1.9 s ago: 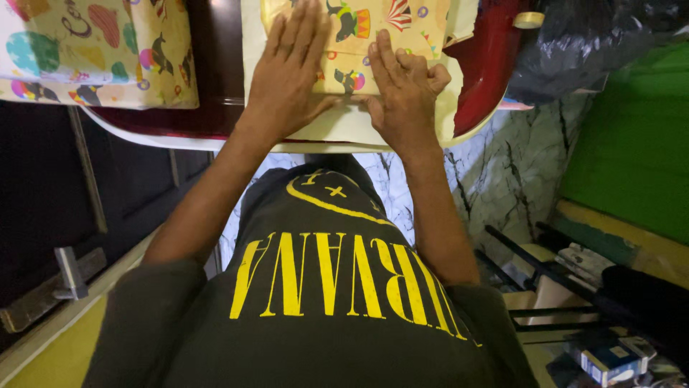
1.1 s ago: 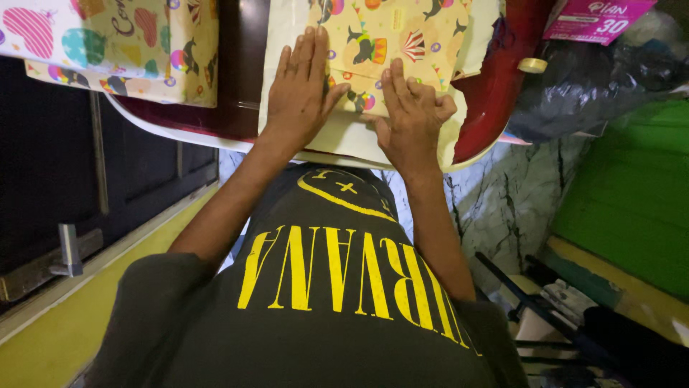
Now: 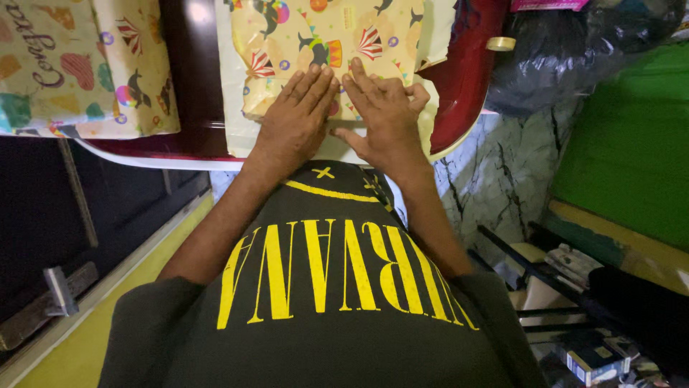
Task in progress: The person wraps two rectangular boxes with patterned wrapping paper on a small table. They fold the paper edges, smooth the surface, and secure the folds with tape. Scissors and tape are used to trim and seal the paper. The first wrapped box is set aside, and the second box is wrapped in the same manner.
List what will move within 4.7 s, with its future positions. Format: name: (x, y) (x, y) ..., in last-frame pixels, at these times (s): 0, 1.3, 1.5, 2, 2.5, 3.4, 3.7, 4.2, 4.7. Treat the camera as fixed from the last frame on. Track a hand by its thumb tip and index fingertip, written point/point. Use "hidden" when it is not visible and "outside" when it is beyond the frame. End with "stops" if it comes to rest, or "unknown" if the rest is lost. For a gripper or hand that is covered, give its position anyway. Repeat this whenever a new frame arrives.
small roll of clear yellowish tape: (501, 44) (509, 55) (501, 52) hidden hidden (382, 97) (348, 106) (340, 107) (338, 106)
right hand: (338, 135)/(346, 78) (495, 51)/(506, 39) (487, 54)/(503, 48) (498, 58)/(500, 52) (501, 59)/(507, 56) (396, 86)/(400, 76) (354, 106)/(371, 94) (337, 117)/(355, 113) (332, 122)/(352, 115)

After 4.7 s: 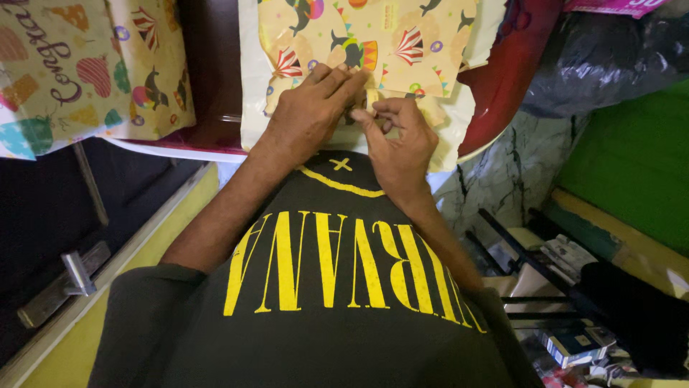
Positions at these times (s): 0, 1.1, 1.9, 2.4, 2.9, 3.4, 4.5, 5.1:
small roll of clear yellowish tape: (370, 102) (410, 112) (410, 116) stops
left hand: (348, 104)/(365, 66) (361, 115)/(395, 81) (363, 116)/(410, 85) (367, 117)/(410, 78) (364, 116)/(409, 77) (362, 118)/(393, 82) (363, 118)/(402, 89) (358, 118)/(404, 90)
right hand: (357, 115)/(379, 110) (401, 119)/(421, 118) (395, 123)/(414, 119) (393, 124)/(412, 122) (396, 128)/(417, 127) (397, 125)/(418, 121) (397, 132)/(424, 114) (414, 91)/(425, 86)

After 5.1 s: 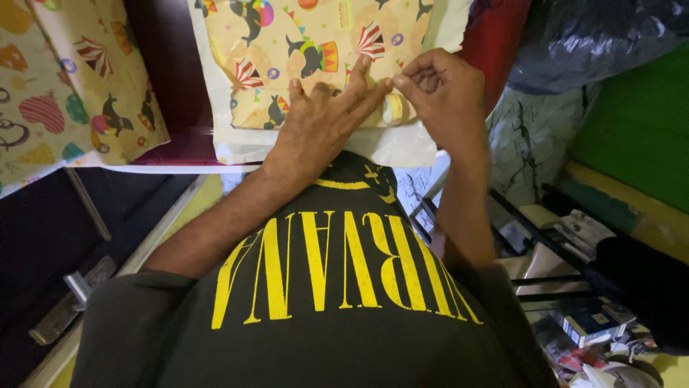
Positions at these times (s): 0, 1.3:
small roll of clear yellowish tape: (394, 108) (386, 96)
left hand: (341, 111)/(386, 79) (374, 117)/(363, 77)

